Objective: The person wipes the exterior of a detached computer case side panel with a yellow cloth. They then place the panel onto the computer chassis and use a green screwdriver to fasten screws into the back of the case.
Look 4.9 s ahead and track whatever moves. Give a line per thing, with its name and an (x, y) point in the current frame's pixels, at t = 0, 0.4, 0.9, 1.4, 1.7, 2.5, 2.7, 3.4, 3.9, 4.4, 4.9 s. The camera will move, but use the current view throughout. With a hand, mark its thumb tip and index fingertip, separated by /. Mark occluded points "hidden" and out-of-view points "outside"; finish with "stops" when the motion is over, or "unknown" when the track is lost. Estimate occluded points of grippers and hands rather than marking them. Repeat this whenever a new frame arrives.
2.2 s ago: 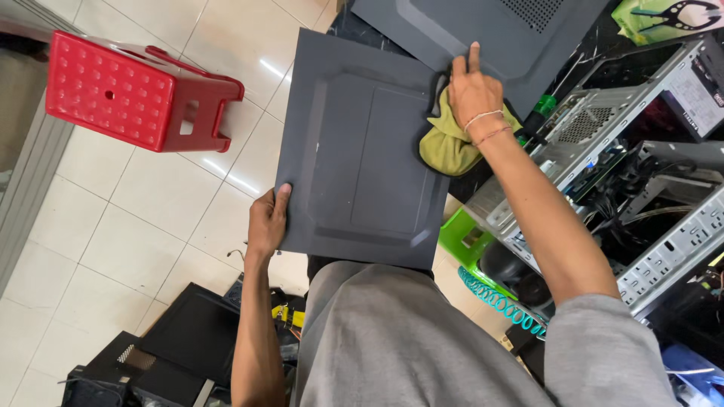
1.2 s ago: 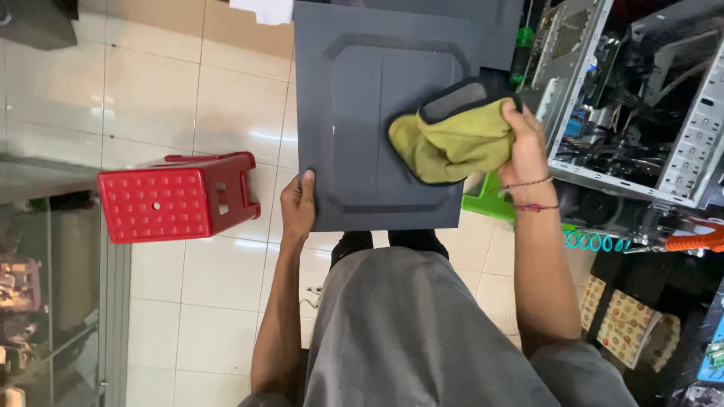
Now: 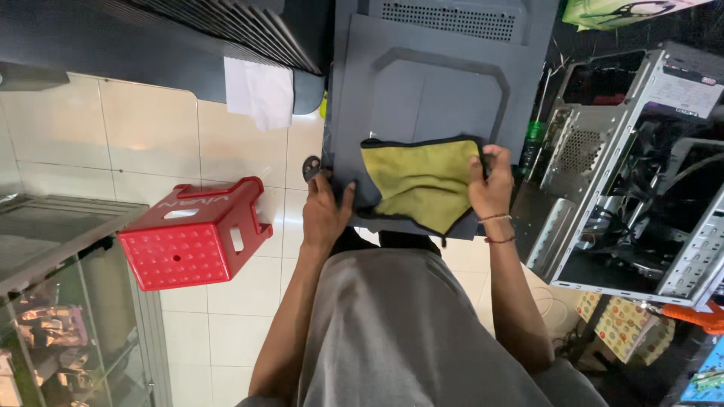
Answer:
solid dark gray case side panel: (430, 124) (432, 122) (427, 130) (424, 131) (424, 129) (430, 131) (432, 134) (427, 152) (422, 146) (429, 136) (423, 142)
yellow and gray cloth: (423, 181) (436, 173) (394, 85) (375, 135) (446, 68) (371, 143) (396, 98) (429, 108) (373, 199) (398, 216) (372, 202)
left hand: (354, 194)/(330, 181) (395, 174)/(389, 161) (343, 164)/(332, 130) (326, 176)/(330, 152) (342, 179)/(331, 171) (344, 186)/(355, 185) (342, 188)/(352, 191) (341, 205)/(344, 221) (354, 188)/(363, 188) (347, 175)/(358, 162) (332, 169)/(340, 185)
right hand: (474, 158)/(486, 149) (398, 204)/(409, 172) (371, 124)/(362, 91) (367, 185)/(360, 163) (404, 114)/(432, 61) (358, 212)/(347, 176) (370, 155)/(360, 112) (435, 119)/(441, 90) (367, 248)/(361, 223) (377, 264)/(406, 227) (359, 245)/(376, 211)

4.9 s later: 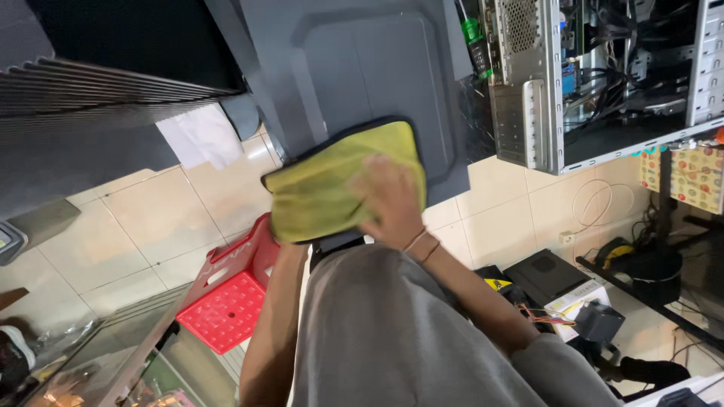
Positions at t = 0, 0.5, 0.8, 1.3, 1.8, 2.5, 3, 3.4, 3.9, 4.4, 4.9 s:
solid dark gray case side panel: (364, 102) (354, 113) (360, 115) (367, 119) (369, 98) (463, 239) (468, 160) (402, 194) (413, 197) (397, 216) (396, 180)
yellow and gray cloth: (345, 183) (401, 60) (336, 29) (294, 64) (380, 157) (439, 80) (579, 103) (516, 121) (415, 239) (473, 242) (457, 191)
left hand: (294, 172)/(310, 183) (284, 174)/(289, 157) (291, 172)/(293, 154) (291, 175)/(302, 164) (305, 172)/(318, 165) (435, 206)/(455, 180) (352, 173)/(340, 138) (325, 238)/(318, 218) (362, 269)/(372, 248) (324, 286)/(331, 249) (348, 239)/(350, 220)
right hand: (353, 229)/(354, 189) (407, 113)/(432, 72) (321, 75)/(322, 25) (299, 112)/(286, 78) (413, 175)/(391, 141) (435, 171)/(454, 103) (573, 170)/(584, 128) (536, 137)/(536, 128) (398, 212)/(386, 186) (482, 222)/(478, 210) (371, 205)/(369, 178)

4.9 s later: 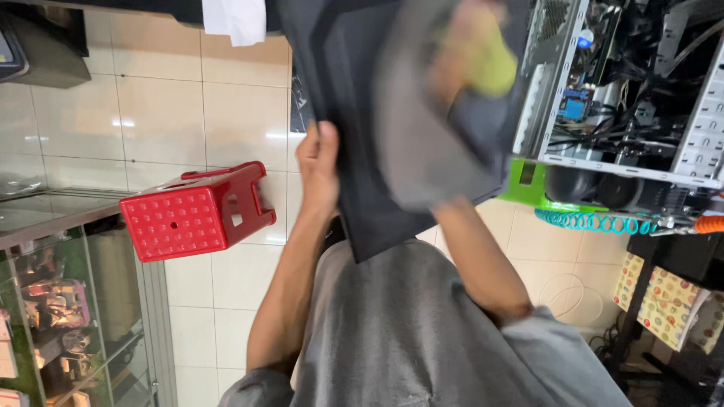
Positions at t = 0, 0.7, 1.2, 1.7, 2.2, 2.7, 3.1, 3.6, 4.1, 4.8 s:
solid dark gray case side panel: (390, 102) (406, 92) (400, 97) (387, 141) (354, 142) (397, 144) (403, 134) (361, 85) (364, 93) (392, 135)
yellow and gray cloth: (441, 102) (399, 193) (406, 184) (445, 80) (521, 74) (368, 48) (357, 62) (361, 201) (451, 186) (439, 84)
left hand: (322, 136)/(332, 125) (305, 130)/(319, 118) (301, 139)/(322, 139) (316, 172)/(321, 189) (273, 185)/(285, 195) (315, 167)/(304, 192) (296, 168)/(329, 165) (281, 127)/(286, 109) (285, 123)/(294, 114) (317, 158)/(314, 184)
right hand: (357, 83)/(366, 42) (349, 263)/(343, 226) (352, 233)/(336, 203) (341, 116)/(325, 70) (603, 12)/(567, 15) (328, 71)/(327, 20) (296, 110)/(291, 51) (341, 248)/(332, 223) (427, 213)/(430, 218) (382, 107)/(424, 68)

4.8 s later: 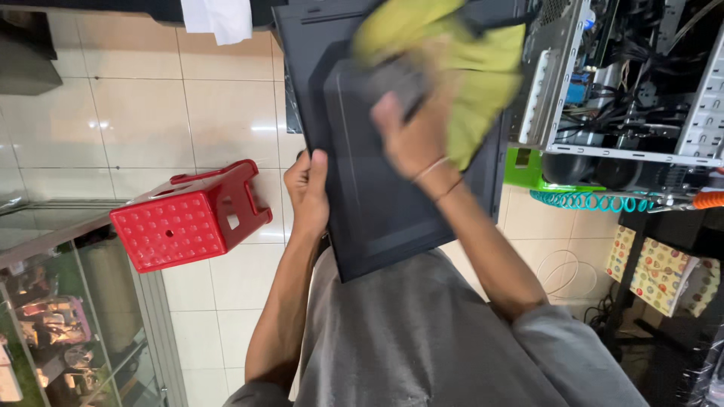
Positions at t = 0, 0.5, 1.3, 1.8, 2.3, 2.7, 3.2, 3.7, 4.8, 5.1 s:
solid dark gray case side panel: (396, 130) (344, 131) (314, 102) (378, 80) (385, 66) (386, 43) (406, 31) (421, 9) outside outside
yellow and gray cloth: (441, 74) (495, 42) outside stops
open computer chassis: (628, 74) (628, 74) (628, 74) (628, 74) (641, 47) (645, 51) (634, 48) (645, 50) (691, 32) outside
left hand: (321, 159)/(318, 185) (267, 138)/(279, 155) (219, 97)/(235, 116) (294, 66)/(307, 79) (313, 74)/(318, 73) (312, 26)/(321, 42) outside/(346, 10) outside outside outside
right hand: (384, 102)/(426, 57) (534, 6)/outside (472, 42)/(454, 64) (555, 75)/(592, 63) outside outside outside outside outside outside

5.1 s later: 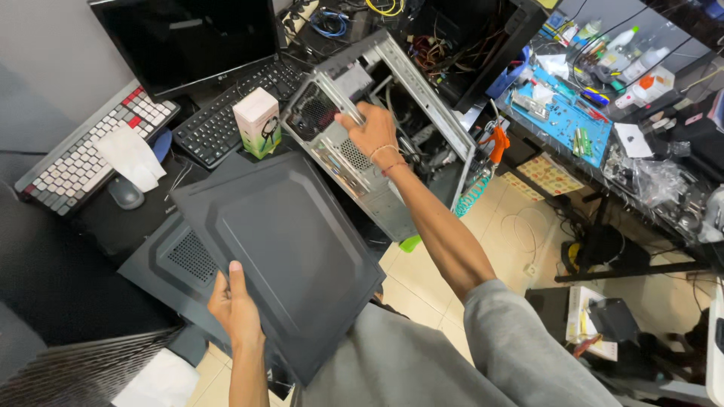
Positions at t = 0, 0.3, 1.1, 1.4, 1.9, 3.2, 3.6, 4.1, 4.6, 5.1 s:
solid dark gray case side panel: (283, 258) (283, 257) (304, 249) (319, 256) (328, 263) (327, 279) (350, 270) (368, 268) (366, 269) (399, 298)
open computer chassis: (382, 133) (346, 115) (348, 114) (349, 122) (356, 124) (371, 118) (364, 124) stops
left hand: (233, 271)/(238, 295) (235, 273)/(233, 304) (266, 278)/(271, 310) (286, 285)/(292, 317) (299, 292)/(306, 326) (293, 316)/(295, 311) (326, 302)/(340, 325) (344, 298)/(354, 328) (346, 300)/(360, 331) (391, 329)/(406, 346)
right hand: (335, 119)/(360, 129) (314, 101)/(351, 112) (361, 139)/(392, 152) (373, 154)/(404, 165) (388, 167)/(412, 183) (410, 170)/(418, 191) (442, 187)/(413, 182) (413, 159)/(409, 152) (411, 160)/(411, 153) (418, 154)/(408, 150)

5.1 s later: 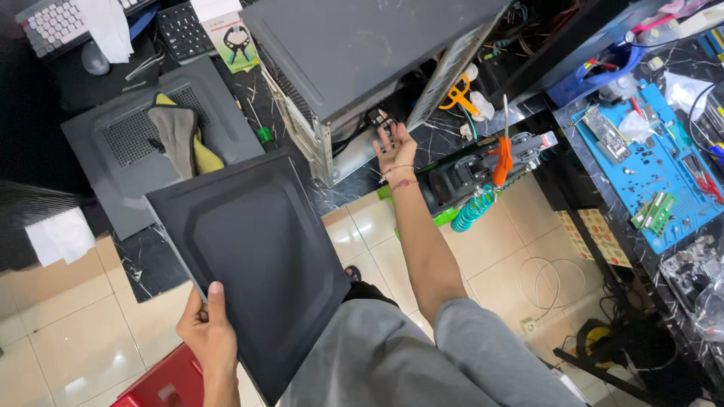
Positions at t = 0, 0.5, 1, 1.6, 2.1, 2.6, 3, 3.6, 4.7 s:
solid dark gray case side panel: (251, 266) (299, 304) (326, 315) (343, 328) (337, 326) (331, 327) (335, 318) (339, 303) (26, 96)
left hand: (215, 291)/(222, 314) (269, 330)/(275, 328) (297, 336)/(295, 320) (317, 347)/(311, 328) (309, 346)/(302, 326) (303, 344)/(302, 326) (303, 337)/(309, 323) (271, 331)/(279, 320) outside
right hand: (401, 129)/(402, 121) (397, 134)/(399, 118) (399, 131)/(398, 117) (396, 134)/(400, 117) (396, 134)/(401, 115) (394, 165)/(395, 144) (390, 218)/(383, 210) (402, 259)/(398, 242) outside

